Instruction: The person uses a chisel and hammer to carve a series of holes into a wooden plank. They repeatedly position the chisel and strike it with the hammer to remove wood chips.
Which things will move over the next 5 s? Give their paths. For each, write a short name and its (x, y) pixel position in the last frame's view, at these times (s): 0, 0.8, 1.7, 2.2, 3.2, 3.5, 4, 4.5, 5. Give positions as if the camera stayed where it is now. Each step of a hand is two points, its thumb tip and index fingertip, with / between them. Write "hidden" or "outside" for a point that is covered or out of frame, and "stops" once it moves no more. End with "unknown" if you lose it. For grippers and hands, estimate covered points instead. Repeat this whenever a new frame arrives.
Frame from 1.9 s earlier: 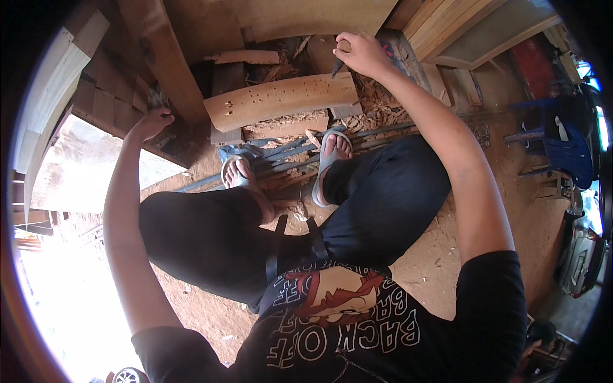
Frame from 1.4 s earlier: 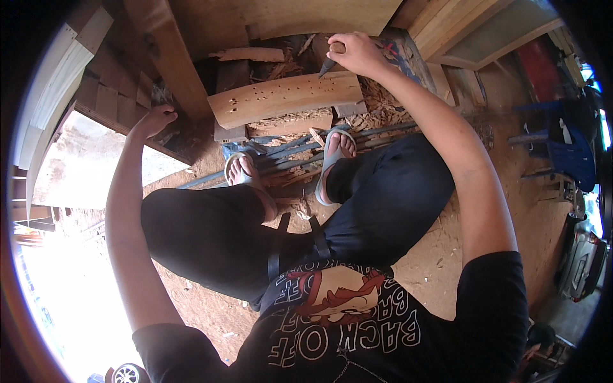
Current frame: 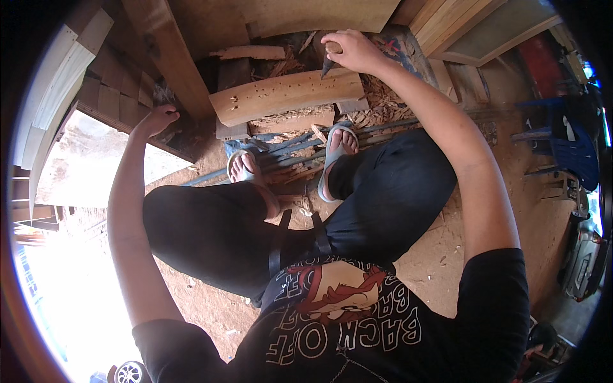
chisel with wooden handle: (329, 60) (295, 63) (277, 69) (275, 73) (272, 69) (270, 68) (270, 67) (273, 68) (278, 66)
claw hammer with blue grip: hidden hidden hidden hidden hidden hidden hidden (378, 47) (325, 37)
left hand: (178, 115)/(174, 112) (178, 114)/(174, 108) (178, 115)/(175, 110) (271, 76)/(267, 57) (279, 69)/(266, 59) (277, 68)/(264, 56) (276, 64)/(263, 54) (280, 70)/(268, 62) (285, 70)/(273, 65)
right hand: (328, 52)/(324, 38) (294, 57)/(289, 42) (274, 61)/(270, 51) (273, 68)/(266, 55) (401, 145)/(404, 142) (404, 148)/(409, 144) (418, 143)/(424, 133) (395, 85)/(395, 78) (365, 69)/(366, 54)

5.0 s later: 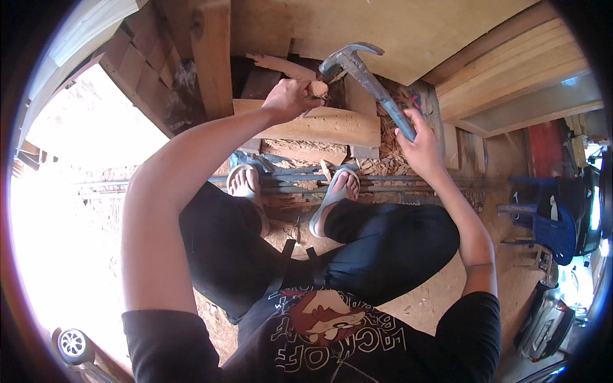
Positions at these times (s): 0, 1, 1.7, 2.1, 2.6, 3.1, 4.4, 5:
claw hammer with blue grip: (372, 86) (370, 89) (366, 94) (366, 94) (366, 95) (366, 95) (357, 101) (396, 80)
right hand: (397, 131)/(402, 116) (395, 133)/(399, 119) (396, 134)/(399, 124) (396, 134)/(399, 123) (397, 134)/(399, 121) (396, 133)/(399, 119) (385, 134)/(390, 124) (402, 120)/(407, 115)

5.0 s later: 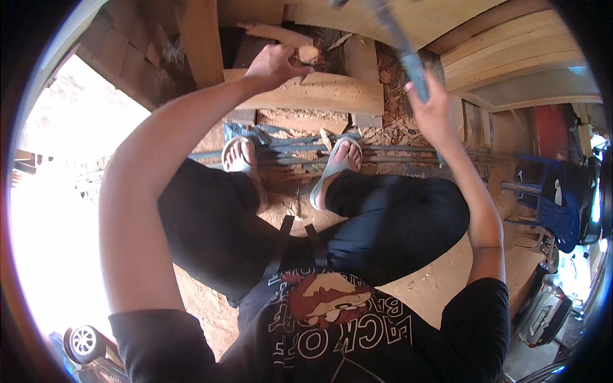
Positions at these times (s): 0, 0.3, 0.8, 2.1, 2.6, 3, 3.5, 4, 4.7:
claw hammer with blue grip: (400, 43) (369, 66) (371, 60) (414, 29) (409, 32) (375, 59) (364, 68) (367, 68) (435, 42)
right hand: (408, 85)/(413, 81) (401, 100)/(403, 86) (401, 98)/(404, 86) (415, 83)/(421, 75) (411, 87)/(416, 79) (407, 98)/(409, 85) (401, 105)/(403, 91) (405, 107)/(408, 87) (409, 92)/(417, 78)

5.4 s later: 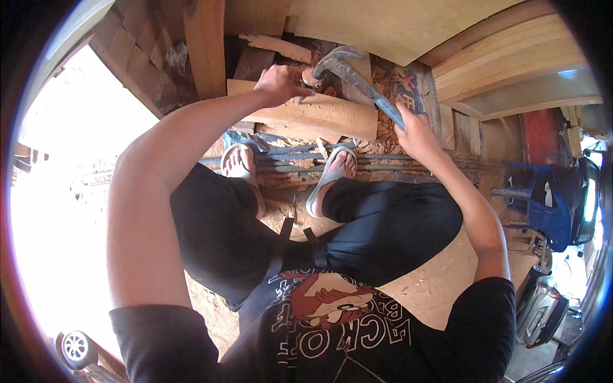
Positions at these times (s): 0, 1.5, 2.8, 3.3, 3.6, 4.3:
chisel with wooden handle: (308, 83) (307, 88) (303, 96) (317, 102) (329, 109) (369, 94)
claw hammer with blue grip: (364, 86) (414, 134) (393, 162) stops
wooden plank with holes: (304, 112) (304, 112) (291, 102) (292, 101) (296, 101) (317, 100)
left hand: (313, 95)/(299, 83) (267, 113)/(288, 78) (271, 129)/(289, 94) (271, 129)/(290, 89) (269, 129)/(289, 89) (267, 127)/(292, 106)
right hand: (401, 119)/(402, 104) (406, 152)/(411, 148) (316, 99)/(313, 96) (330, 106)/(332, 100) (337, 116)/(340, 108) (373, 102)/(379, 99)

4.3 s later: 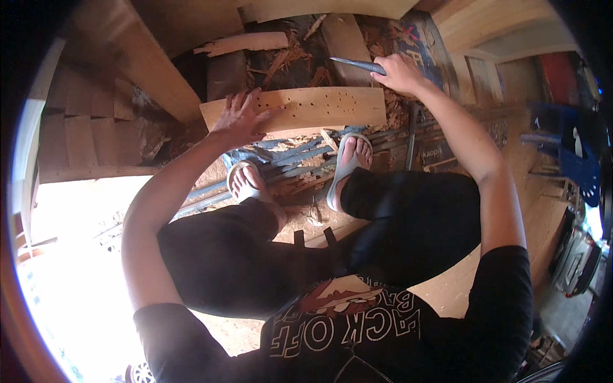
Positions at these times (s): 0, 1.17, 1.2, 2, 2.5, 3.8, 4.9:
claw hammer with blue grip: (412, 137) (412, 137) (412, 137) (412, 137) (414, 134) (314, 93) (426, 133)
left hand: (262, 137)/(281, 107) (259, 140)/(270, 97) (259, 139)/(270, 96) (256, 137)/(265, 93) (255, 136)/(263, 94) (235, 135)/(233, 91) (233, 138)/(230, 92)
right hand: (373, 74)/(378, 67) (370, 72)/(373, 59) (371, 74)/(373, 60) (411, 149)/(420, 149) (404, 141)/(402, 146) (353, 124)/(355, 115) (420, 162)/(424, 154)

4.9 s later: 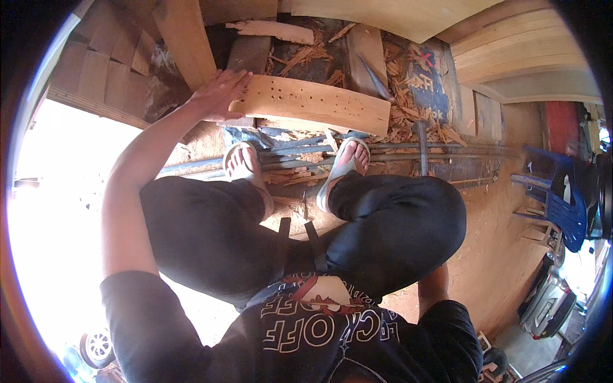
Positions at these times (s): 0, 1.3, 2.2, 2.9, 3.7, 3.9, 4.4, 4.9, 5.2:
chisel with wooden handle: (376, 81) (383, 75) (417, 91) (379, 73) (395, 70) (398, 73) (401, 76) (401, 78) (400, 82)
left hand: (240, 117)/(249, 73) (242, 115)/(244, 71) (238, 88)/(238, 60) (198, 82)/(196, 70) (181, 94)/(178, 78) (179, 95)/(176, 81) unknown
right hand: (412, 180)/(417, 173) (399, 101)/(402, 78) (424, 91)/(424, 101) (381, 67)/(384, 48) (395, 69)/(402, 51) (397, 68)/(407, 53) (400, 67)/(411, 60) (402, 70)/(413, 57) (398, 70)/(413, 65)

